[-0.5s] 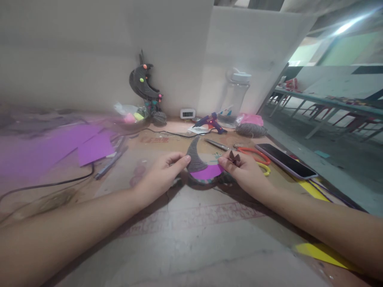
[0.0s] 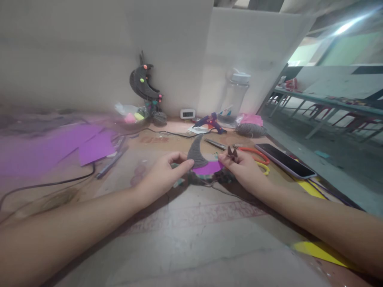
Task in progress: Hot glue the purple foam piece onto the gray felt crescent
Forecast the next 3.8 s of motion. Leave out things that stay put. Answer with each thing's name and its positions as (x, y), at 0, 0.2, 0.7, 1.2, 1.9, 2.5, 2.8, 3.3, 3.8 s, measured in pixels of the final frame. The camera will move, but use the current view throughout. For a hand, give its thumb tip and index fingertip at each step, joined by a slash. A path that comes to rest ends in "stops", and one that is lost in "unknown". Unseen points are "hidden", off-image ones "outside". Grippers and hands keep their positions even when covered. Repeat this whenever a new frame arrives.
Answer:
gray and purple crescent: (201, 163) (202, 168) (204, 170) (202, 169) (205, 176) (205, 176) (204, 176) (204, 174) (207, 176)
small dark thread snips: (232, 153) (235, 149) (225, 179) (218, 167) (213, 167) (213, 166) (213, 166) (220, 167) (223, 171)
left hand: (195, 161)/(190, 168) (195, 165)/(189, 174) (199, 170)/(195, 178) (195, 168)/(191, 174) (197, 172)/(192, 178) (197, 173)/(191, 180) (197, 174)/(191, 179) (197, 173)/(192, 180) (199, 176)/(194, 180)
right hand: (218, 154)/(225, 164) (222, 151)/(222, 157) (207, 170)/(212, 179) (217, 172)/(208, 162) (214, 169)/(208, 163) (213, 169)/(206, 162) (213, 169)/(205, 163) (212, 172)/(207, 166) (210, 170)/(211, 174)

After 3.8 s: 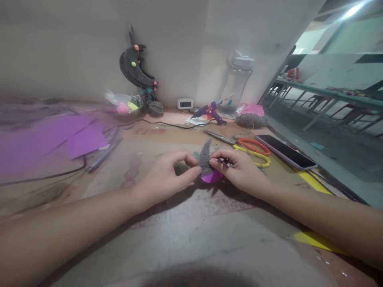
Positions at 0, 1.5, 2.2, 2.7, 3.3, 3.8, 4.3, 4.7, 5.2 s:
small dark thread snips: (224, 163) (224, 158) (222, 161) (215, 162) (214, 163) (217, 164) (216, 162) (214, 162) (212, 164)
left hand: (198, 168)/(193, 173) (204, 178)/(198, 182) (195, 168)/(189, 175) (195, 169)/(191, 175) (195, 170)/(191, 175) (196, 170)/(192, 176) (195, 169)/(190, 175) (195, 169)/(191, 175) (195, 172)/(190, 177)
right hand: (210, 162)/(211, 167) (206, 161)/(215, 173) (225, 162)/(210, 147) (215, 164)/(209, 157) (213, 165)/(208, 160) (213, 166)/(208, 162) (213, 166)/(209, 159) (213, 167)/(209, 160) (213, 166)/(208, 162)

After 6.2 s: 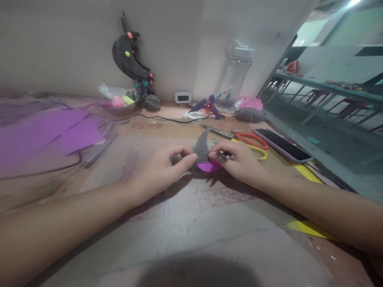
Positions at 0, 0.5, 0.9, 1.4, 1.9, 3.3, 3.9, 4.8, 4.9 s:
small dark thread snips: (223, 155) (224, 155) (223, 156) (223, 156) (219, 155) (212, 156) stops
left hand: (196, 156)/(193, 166) (193, 156)/(193, 165) (196, 157)/(191, 168) (196, 156)/(193, 168) (195, 158)/(187, 166) (194, 163)/(190, 169) stops
right hand: (211, 155)/(211, 160) (209, 155)/(211, 161) (210, 156)/(210, 162) (210, 156)/(210, 162) (211, 163)/(208, 149) (211, 159)/(204, 154) stops

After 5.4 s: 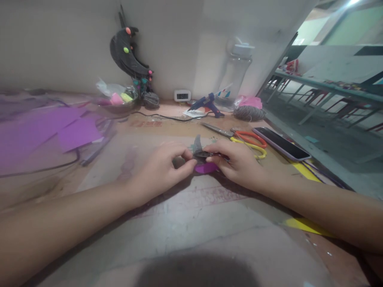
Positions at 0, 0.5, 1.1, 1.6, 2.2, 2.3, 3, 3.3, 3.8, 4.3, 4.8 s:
small dark thread snips: (211, 155) (217, 156) (218, 154) (215, 157) (215, 156) (215, 156) (216, 153) (214, 154) (221, 150) stops
left hand: (193, 161)/(189, 167) (193, 152)/(188, 161) (194, 153)/(189, 162) (193, 152)/(191, 162) (195, 154)/(192, 162) (194, 154)/(191, 162) (194, 156)/(188, 163) (195, 160)/(191, 167) (198, 164)/(195, 166) (198, 163)/(193, 167) (196, 157)/(191, 167)
right hand: (209, 158)/(205, 154) (213, 156)/(208, 154) (214, 154)/(211, 157) (214, 157)/(209, 159) (214, 156)/(208, 157) (214, 156)/(208, 157) (213, 158)/(203, 144) (206, 157)/(208, 142) (208, 152)/(214, 156) (206, 153)/(213, 157) (206, 153)/(209, 156)

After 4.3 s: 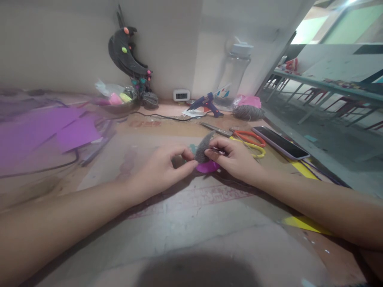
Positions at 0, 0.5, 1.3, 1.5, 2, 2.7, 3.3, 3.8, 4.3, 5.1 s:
small dark thread snips: (218, 151) (218, 151) (217, 158) (218, 157) (217, 147) (209, 151) (208, 151) (210, 147) (219, 155) (217, 149)
left hand: (196, 163)/(192, 166) (195, 157)/(190, 166) (195, 155)/(190, 165) (194, 152)/(192, 164) (193, 153)/(190, 163) (193, 158)/(187, 169) (196, 161)/(189, 170) (193, 157)/(188, 166) (195, 161)/(191, 169) (197, 164)/(192, 169)
right hand: (205, 153)/(212, 156) (205, 153)/(208, 156) (207, 160)/(205, 162) (208, 159)/(205, 162) (209, 150)/(205, 149) (206, 156)/(203, 149) (205, 155)/(202, 151) (209, 152)/(203, 144) (203, 156)/(210, 160) (204, 153)/(215, 163)

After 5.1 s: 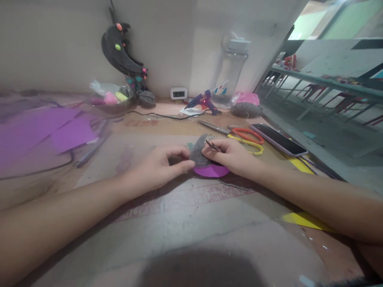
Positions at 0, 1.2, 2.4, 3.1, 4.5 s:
gray and purple crescent: (203, 161) (197, 153) stops
small dark thread snips: (214, 147) (211, 167) (209, 149) stops
left hand: (194, 163)/(189, 168) (191, 152)/(184, 161) (192, 154)/(188, 160) stops
right hand: (201, 152)/(213, 161) (211, 164)/(203, 155) (210, 152)/(205, 146) stops

